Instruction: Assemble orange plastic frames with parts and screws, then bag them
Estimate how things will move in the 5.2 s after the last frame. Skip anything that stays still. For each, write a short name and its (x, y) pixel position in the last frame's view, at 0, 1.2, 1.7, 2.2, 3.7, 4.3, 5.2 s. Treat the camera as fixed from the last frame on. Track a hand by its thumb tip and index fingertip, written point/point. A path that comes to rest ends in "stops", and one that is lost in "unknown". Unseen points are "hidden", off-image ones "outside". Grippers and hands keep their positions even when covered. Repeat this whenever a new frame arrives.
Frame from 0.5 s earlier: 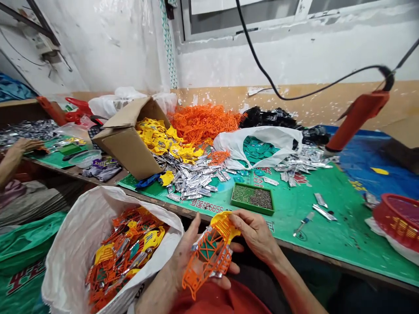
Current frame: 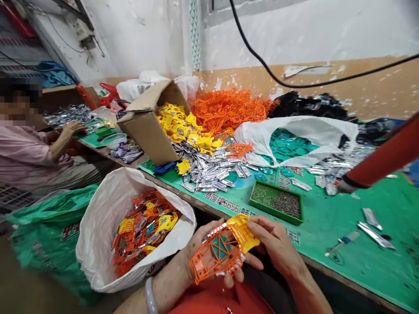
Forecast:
orange frame assembly with yellow hood: (223, 249) (145, 231) (139, 239) (155, 228) stops
orange plastic lattice frame: hidden hidden hidden hidden (238, 150) (244, 141) (234, 211)
teal plastic roof piece: hidden hidden hidden (251, 188) (251, 188) (257, 180) (249, 207)
right hand: (246, 222)/(243, 232) (154, 204)/(157, 205) (134, 219)/(138, 215) (237, 169)/(233, 172) (261, 172)/(263, 172) (259, 175)/(261, 172) (249, 213)/(247, 194)

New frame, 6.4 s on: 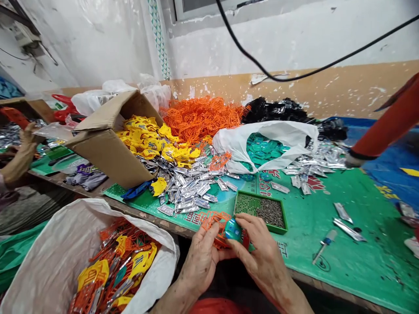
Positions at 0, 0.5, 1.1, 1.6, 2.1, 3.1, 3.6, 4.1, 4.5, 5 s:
orange plastic lattice frame: (223, 232) (221, 233) (220, 233) (233, 242) (240, 239) stops
teal plastic roof piece: (233, 230) (228, 232) (229, 237) (233, 237) (241, 235) (241, 235) (241, 235) (240, 233) stops
orange electric screwdriver: (390, 126) (390, 126) (390, 126) (390, 126) (330, 123) (282, 155) (282, 155) (284, 156) (283, 157) (309, 168)
left hand: (221, 223)/(225, 218) (222, 225)/(226, 218) (234, 236)/(235, 225) (236, 236)/(237, 229) (246, 236)/(248, 232) (245, 232)/(243, 222) (245, 233)/(241, 220) (245, 231)/(240, 220) (245, 232)/(240, 220) (245, 232)/(241, 223)
right hand: (233, 238)/(235, 223) (229, 239)/(227, 220) (230, 245)/(226, 226) (342, 153)/(396, 133) (290, 150)/(298, 133) (258, 166)/(266, 157) (258, 167)/(267, 154) (259, 168)/(267, 157) (259, 168)/(265, 164) (280, 177)/(291, 159)

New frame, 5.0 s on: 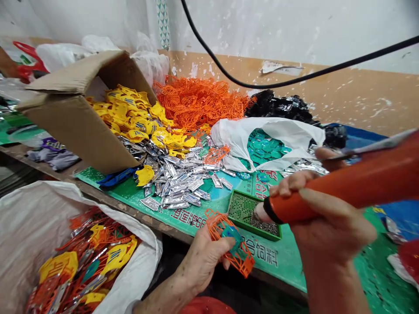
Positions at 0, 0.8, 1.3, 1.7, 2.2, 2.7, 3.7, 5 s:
orange electric screwdriver: (350, 186) (334, 226) (336, 224) (342, 230) (375, 196) (316, 160) (306, 164) (345, 162)
left hand: (237, 239)/(233, 227) (241, 236)/(235, 228) (240, 239)/(234, 237) (243, 241)/(237, 239) (239, 242)/(237, 247) (241, 237)/(239, 235) (236, 236)/(232, 231) (233, 234)/(231, 229)
right hand: (297, 187)/(316, 168) (274, 225)/(307, 180) (271, 225)/(301, 181) (264, 230)/(291, 190) (298, 196)/(326, 166) (273, 170)/(279, 170) (266, 172)/(272, 172) (288, 170)/(300, 164)

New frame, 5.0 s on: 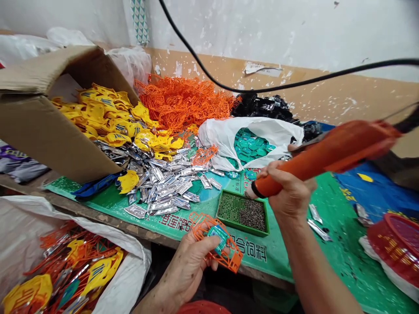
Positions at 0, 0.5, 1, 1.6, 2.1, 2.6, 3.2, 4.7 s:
orange electric screwdriver: (321, 159) (339, 211) (329, 206) (347, 214) (322, 160) (296, 164) (293, 163) (312, 212)
left hand: (223, 236)/(221, 231) (222, 235)/(222, 230) (222, 235)/(221, 228) (224, 237)/(222, 234) (224, 234)/(221, 232) (224, 234)/(223, 230) (222, 233)/(221, 228) (217, 226)/(222, 228)
right hand: (271, 169)/(282, 162) (286, 217)/(307, 170) (268, 217)/(291, 172) (263, 224)/(284, 186) (271, 169)/(284, 162) (259, 172)/(267, 166) (259, 171)/(265, 168) (265, 221)/(284, 178)

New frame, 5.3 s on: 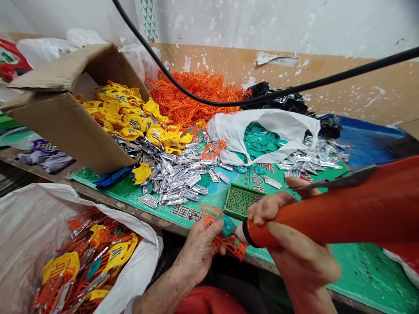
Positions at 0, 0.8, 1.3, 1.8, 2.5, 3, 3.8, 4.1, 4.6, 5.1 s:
orange plastic lattice frame: (223, 232) (208, 230) (194, 222) (188, 212) (185, 210) (188, 208) (196, 216) (195, 217) (202, 216) (204, 221)
teal plastic roof piece: (227, 226) (214, 222) (201, 219) (196, 210) (194, 208) (193, 218) (202, 225) (195, 224) (202, 222) hidden
orange electric screwdriver: (337, 212) (365, 134) outside stops
small silver side panel: hidden (221, 176) (221, 176) (221, 173) (208, 219) (212, 216) (209, 214) (208, 214) (210, 214) (205, 227)
left hand: (227, 219)/(230, 224) (215, 220)/(210, 219) (200, 212)/(201, 210) (191, 207)/(194, 201) (192, 212)/(195, 201) (188, 222)/(187, 211) (199, 232)/(200, 215) (195, 233)/(194, 217) (195, 220)/(188, 195) (205, 222)/(210, 219)
right hand: (269, 219)/(293, 183) (304, 157)/(337, 139) (223, 175)/(226, 172) (221, 175)/(220, 173) (213, 224)/(215, 218) (221, 214)/(218, 216) (207, 204)/(207, 208) (204, 222)/(201, 211) (207, 221)/(215, 220) (213, 229)/(207, 228)

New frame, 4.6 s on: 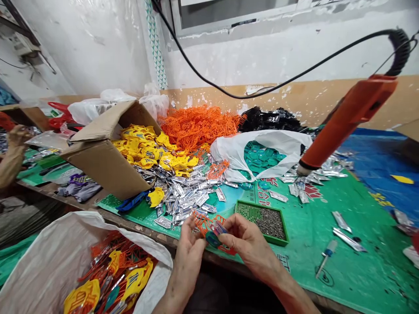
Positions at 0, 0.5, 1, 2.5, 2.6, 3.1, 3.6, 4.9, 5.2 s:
orange plastic lattice frame: (212, 233) (214, 237) (219, 233) (229, 245) (229, 245) (237, 239) (235, 240) (223, 256) (222, 247)
teal plastic roof piece: (213, 238) hidden hidden (230, 244) (229, 244) (236, 237) (233, 239) (228, 263) (226, 251)
small silver side panel: (219, 229) (216, 243) (222, 241) (225, 268) (225, 267) (231, 259) (229, 258) (225, 246) (224, 240)
left hand: (207, 237)/(198, 214) (215, 237)/(219, 235) (219, 240)/(225, 233) (227, 272)/(230, 268) (226, 271)/(231, 269) (219, 261)/(224, 253) (220, 261)/(224, 258) (223, 253)/(235, 256) (226, 247)/(234, 249)
right hand: (216, 235)/(225, 235) (223, 244)/(217, 243) (229, 243)/(228, 242) (243, 269)/(236, 263) (242, 267)/(234, 263) (250, 265)/(241, 257) (248, 266)/(240, 259) unknown

